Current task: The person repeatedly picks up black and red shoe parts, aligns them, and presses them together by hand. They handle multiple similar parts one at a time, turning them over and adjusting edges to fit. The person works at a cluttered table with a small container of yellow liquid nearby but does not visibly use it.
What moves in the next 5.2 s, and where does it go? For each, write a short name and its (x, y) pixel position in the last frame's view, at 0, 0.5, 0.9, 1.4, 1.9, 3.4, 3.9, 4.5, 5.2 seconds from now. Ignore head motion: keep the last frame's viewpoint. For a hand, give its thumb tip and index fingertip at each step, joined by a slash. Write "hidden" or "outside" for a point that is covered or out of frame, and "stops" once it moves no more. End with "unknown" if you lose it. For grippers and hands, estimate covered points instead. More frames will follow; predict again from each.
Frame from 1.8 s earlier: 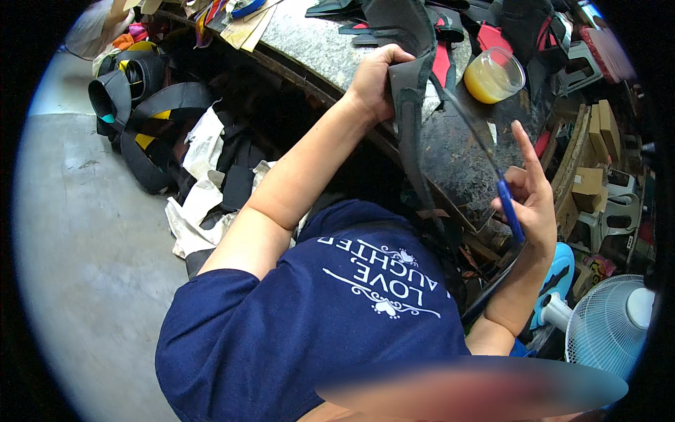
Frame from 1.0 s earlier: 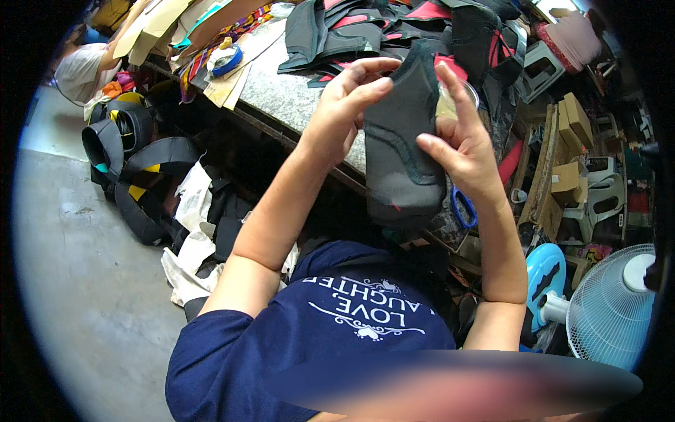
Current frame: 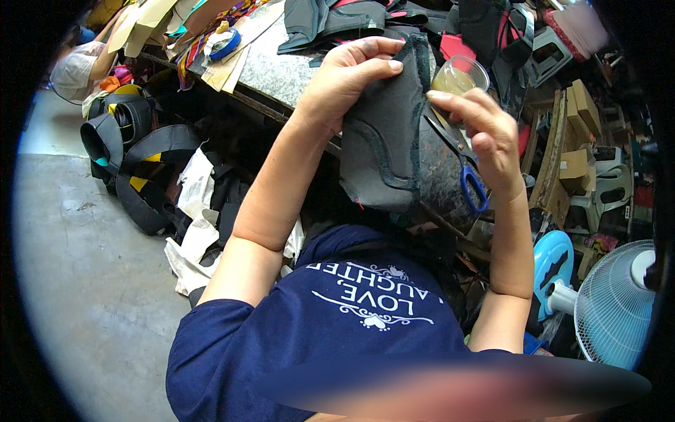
black fabric shoe upper: (384, 132) (387, 126) (418, 96) (398, 102) (389, 96) (379, 101) (388, 78) (373, 51) (372, 60)
left hand: (399, 63)/(404, 47) (398, 54)/(406, 41) (371, 66)/(407, 80) (378, 77)/(389, 76) (373, 83)/(379, 72) (348, 71)/(363, 73) (357, 60)/(376, 60) (396, 75)/(416, 76) (337, 62)/(354, 53)
right hand: (480, 142)/(434, 88) (475, 99)/(444, 56) (457, 105)/(477, 53) (459, 63)/(466, 56) (555, 106)/(486, 81) (531, 111)/(459, 98) (487, 136)/(428, 61) (428, 124)/(444, 70) (499, 75)/(478, 50)

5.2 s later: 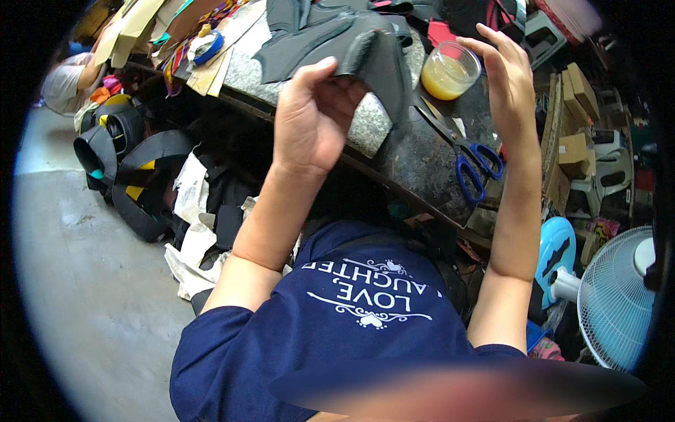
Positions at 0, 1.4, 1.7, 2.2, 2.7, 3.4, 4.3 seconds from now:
black fabric shoe upper: (353, 53) (360, 60) (366, 69) (381, 83) (372, 76) (373, 83) (340, 61)
left hand: (317, 57)/(335, 47) (358, 72)/(373, 68) (321, 63)/(337, 56) (325, 72)/(346, 67) (332, 71)/(351, 65) (316, 70)/(334, 59) (356, 85)/(369, 75)
right hand: (490, 60)/(467, 35) (409, 127)/(400, 54) (511, 107)/(443, 62) (503, 69)/(418, 61) (405, 137)/(405, 79) (431, 125)/(426, 85) (475, 52)/(470, 41)

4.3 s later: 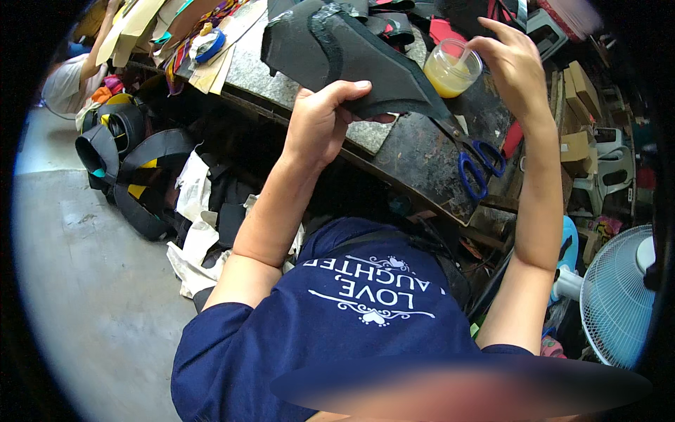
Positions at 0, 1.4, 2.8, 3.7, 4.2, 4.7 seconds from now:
black fabric shoe upper: (343, 58) (349, 55) (332, 51) (343, 69) (342, 47) (519, 8)
left hand: (358, 81)/(372, 72) (319, 54)/(360, 36) (350, 64)/(363, 60) (386, 121)/(383, 95) (389, 118)/(395, 106) (378, 92)/(375, 76)
right hand: (477, 49)/(472, 38) (429, 117)/(436, 53) (405, 208)/(375, 123) (399, 16)/outside (372, 38)/outside outside

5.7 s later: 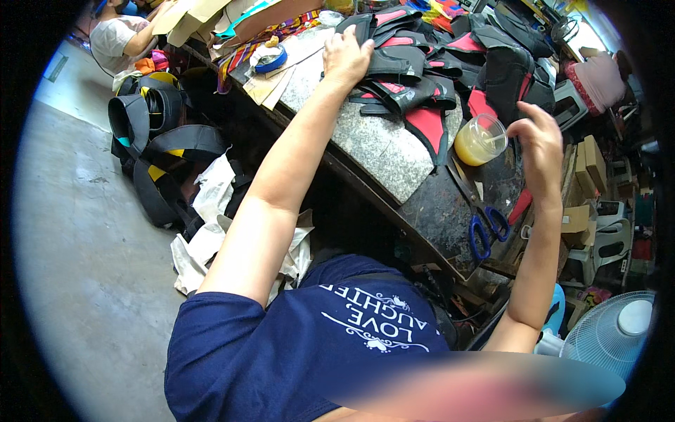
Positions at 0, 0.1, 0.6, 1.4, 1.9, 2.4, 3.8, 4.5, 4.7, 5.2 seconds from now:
black fabric shoe upper: (361, 37) (366, 45) (366, 48) (456, 180) (438, 170) (434, 167) (419, 145) (430, 153) (428, 148) (422, 152)
left hand: (374, 43)/(350, 26) (371, 43)/(350, 29) (346, 43)/(349, 33) (366, 147)/(407, 169) (419, 153)/(439, 147) (408, 148)/(424, 148) (402, 146)/(419, 138) (398, 154)/(404, 157) (394, 147)/(402, 151) (374, 135)/(388, 137)
right hand: (515, 122)/(510, 113) (528, 144)/(518, 129) (511, 183)/(502, 120) (493, 164)/(538, 103) (477, 162)/(496, 113) (454, 193)/(469, 149) (434, 211)/(441, 156) (517, 170)/(459, 133) (446, 213)/(456, 153) (529, 171)/(486, 134)

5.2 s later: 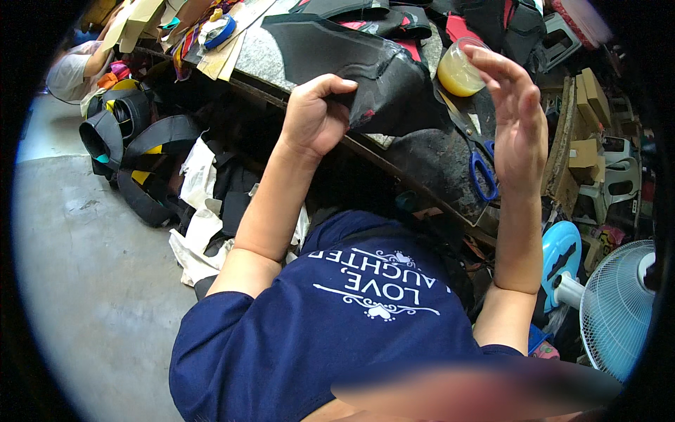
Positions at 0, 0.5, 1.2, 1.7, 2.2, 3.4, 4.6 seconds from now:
blue-handled scissors: (474, 146) (474, 146) (475, 167) (406, 175) (467, 144) (460, 177) (460, 177)
black fabric shoe upper: (369, 76) (319, 68) (323, 83) (347, 74) (356, 76) (377, 58) (387, 91)
left hand: (339, 78)/(355, 77) (313, 76)/(327, 75) (313, 52)/(330, 52) (354, 65)/(369, 63) (330, 40)/(340, 40) (375, 61)/(377, 73) (344, 60)/(359, 60)
right hand: (531, 94)/(469, 55) (489, 146)/(491, 109) (493, 200)/(501, 125) (444, 228)/(425, 109) (466, 170)/(491, 94) (418, 94)/(425, 45) (431, 106)/(419, 64)

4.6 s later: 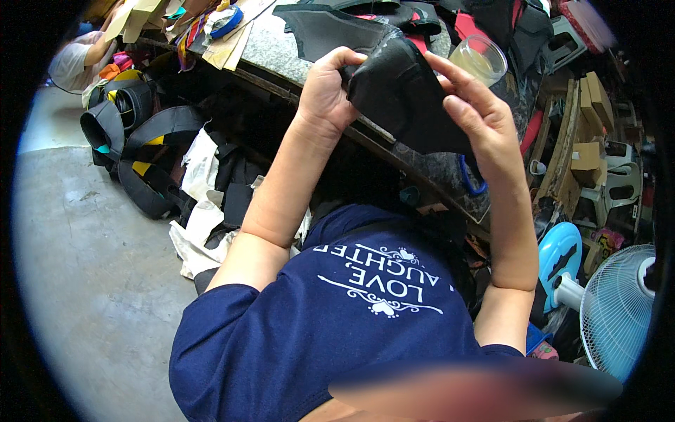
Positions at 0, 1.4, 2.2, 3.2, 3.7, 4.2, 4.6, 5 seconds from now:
black fabric shoe upper: (395, 84) (404, 84) (409, 75) (359, 52) (371, 37) (377, 46) (368, 40) (381, 36)
left hand: (353, 53)/(369, 53) (357, 51)/(375, 49) (357, 66)/(382, 43) (361, 63)/(368, 45) (370, 47)/(373, 27) (377, 56)/(376, 27) (357, 46)/(366, 36) (366, 40)/(373, 28)
right hand: (441, 101)/(430, 58) (498, 110)/(427, 54) (427, 96)/(445, 49) (495, 111)/(451, 86) (510, 67)/(501, 55) (488, 128)/(438, 47) (473, 152)/(403, 80) (425, 176)/(402, 94)

